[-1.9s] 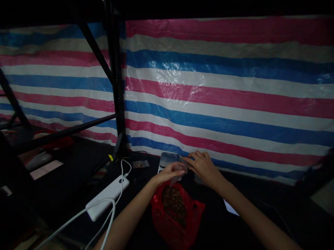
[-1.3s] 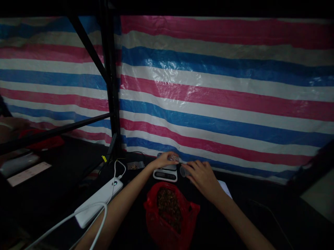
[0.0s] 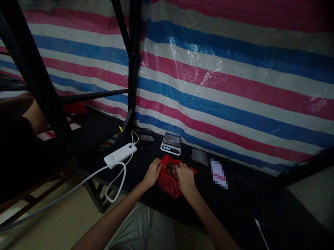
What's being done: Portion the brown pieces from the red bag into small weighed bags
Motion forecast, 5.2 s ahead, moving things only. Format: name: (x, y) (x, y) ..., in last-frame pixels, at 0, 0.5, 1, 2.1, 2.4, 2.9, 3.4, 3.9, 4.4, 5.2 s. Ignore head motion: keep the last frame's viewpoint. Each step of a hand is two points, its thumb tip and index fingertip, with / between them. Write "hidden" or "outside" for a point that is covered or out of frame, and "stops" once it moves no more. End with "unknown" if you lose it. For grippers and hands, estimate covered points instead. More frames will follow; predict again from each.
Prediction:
small clear plastic cup: (176, 169) (172, 172) (175, 169) (190, 163) (194, 164) (186, 137) (181, 133) (179, 131) (185, 166) (173, 171)
left hand: (164, 162)/(167, 165) (160, 156)/(162, 156) (156, 158)/(157, 157) (177, 147)/(180, 136) (178, 146)/(181, 135) (178, 142)/(177, 135) (181, 141)/(179, 133) (180, 140)/(178, 132) (178, 138)/(176, 128) (162, 158)/(163, 159)
right hand: (179, 170)/(176, 168) (172, 172)/(171, 165) (172, 170)/(174, 162) (188, 165)/(191, 159) (192, 164)/(195, 160) (185, 138)/(184, 134) (182, 133)/(181, 129) (183, 129)/(178, 128) (184, 170)/(181, 163) (176, 174)/(174, 169)

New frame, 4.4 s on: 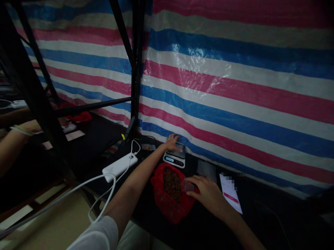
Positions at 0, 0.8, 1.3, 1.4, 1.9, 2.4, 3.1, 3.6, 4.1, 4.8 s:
small clear plastic cup: (188, 185) (176, 189) (176, 187) (175, 184) (188, 182) (187, 182) (191, 143) (187, 142) (173, 174) (174, 192)
left hand: (182, 150)/(180, 137) (163, 173)/(165, 174) (168, 167)/(170, 167) (169, 166)/(170, 166) (169, 157)/(168, 152) (179, 153)/(180, 146) (182, 151)/(184, 148) (183, 149)/(184, 146) (181, 153)/(182, 144) (170, 170)/(169, 173)
right hand: (188, 191)/(184, 181) (179, 193)/(177, 186) (177, 190)/(175, 181) (176, 189)/(175, 181) (186, 186)/(188, 177) (186, 187)/(188, 180) (191, 145)/(191, 138) (191, 143)/(184, 139) (177, 176)/(172, 168) (174, 195)/(177, 192)

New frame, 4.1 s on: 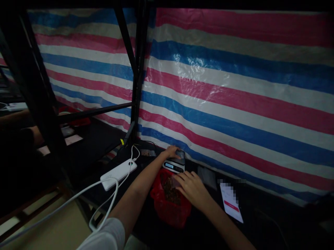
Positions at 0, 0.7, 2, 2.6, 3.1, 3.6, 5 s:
small clear plastic cup: (175, 182) (175, 200) (179, 193) (176, 199) (180, 194) (182, 193) (195, 151)
small clear zip bag: (177, 156) (177, 155) (177, 155) (177, 155) (177, 155) (179, 153) (185, 156)
left hand: (182, 159)/(182, 150) (171, 177)/(169, 180) (174, 175)/(172, 171) (167, 190)/(169, 188) (159, 170)/(158, 162) (180, 161)/(181, 151) (189, 155)/(190, 153)
right hand: (178, 184)/(173, 175) (175, 203)/(178, 201) (184, 199)/(177, 192) (177, 205)/(173, 192) (180, 199)/(180, 188) (182, 199)/(182, 187) (196, 152)/(194, 148)

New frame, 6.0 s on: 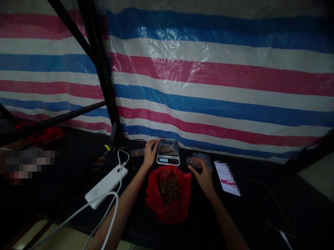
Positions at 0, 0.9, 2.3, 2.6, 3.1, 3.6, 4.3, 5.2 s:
small clear plastic cup: (192, 162) (189, 169) stops
small clear zip bag: (168, 147) (168, 147) (161, 162) (167, 163) stops
left hand: (157, 146)/(159, 144) (153, 155)/(157, 157) (154, 155)/(156, 154) (162, 157)/(163, 161) (164, 160)/(164, 159) (159, 155)/(160, 157) (161, 156)/(161, 157) (164, 159)/(164, 160)
right hand: (189, 167)/(191, 160) (190, 172)/(191, 165) (166, 161)/(164, 162) (173, 160)/(172, 160) (173, 160)/(172, 159) (168, 162)/(167, 162) stops

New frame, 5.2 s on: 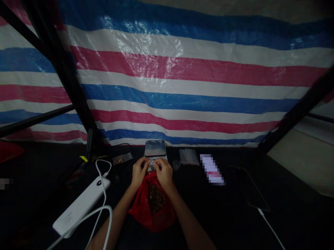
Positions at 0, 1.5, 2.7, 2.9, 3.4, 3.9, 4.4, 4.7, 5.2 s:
small clear zip bag: (152, 166) (120, 158) (119, 161) stops
small clear zip bag: hidden (188, 157) (151, 162) (152, 161) (152, 164) (154, 163) (154, 163) (154, 162) (153, 159)
left hand: (150, 161)/(151, 162) (115, 155)/(116, 155) (152, 165)/(153, 164) (152, 165)/(154, 165) (150, 164)/(154, 165) (154, 166)/(155, 167) (154, 167)/(156, 167) (154, 168)/(155, 170) (152, 167)/(151, 169)
right hand: (155, 163)/(154, 163) (196, 163)/(194, 156) (155, 168)/(151, 158) (156, 166)/(153, 158) (156, 167)/(153, 161) (158, 166)/(155, 164) (158, 165)/(156, 163) (157, 165)/(155, 164) (156, 166)/(154, 165)

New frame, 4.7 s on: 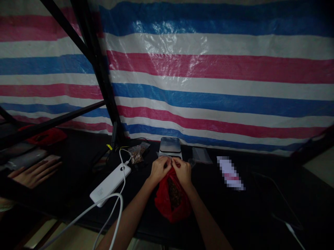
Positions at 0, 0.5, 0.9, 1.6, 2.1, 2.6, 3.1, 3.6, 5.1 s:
small clear plastic cup: (192, 163) (192, 163) (192, 163) (192, 163) (192, 163) (192, 163) (192, 163) (190, 162) (177, 183)
small clear zip bag: (170, 158) (169, 154) (169, 155) (170, 162) (167, 159) (163, 157) (155, 154) (163, 144) (165, 148)
left hand: (170, 162)/(171, 165) (168, 162)/(167, 163) (166, 162)/(165, 165) (173, 168)/(172, 153) (171, 163)/(167, 150) (170, 163)/(164, 148) (163, 154)/(159, 146) (167, 149)/(165, 140) (164, 190)/(167, 187)
right hand: (173, 160)/(170, 160) (172, 162)/(170, 160) (175, 159)/(175, 159) (173, 159)/(171, 159) (175, 161)/(176, 158) (187, 181)/(187, 181) (209, 179)/(207, 176) (191, 167)/(190, 159) (180, 180)/(176, 179)

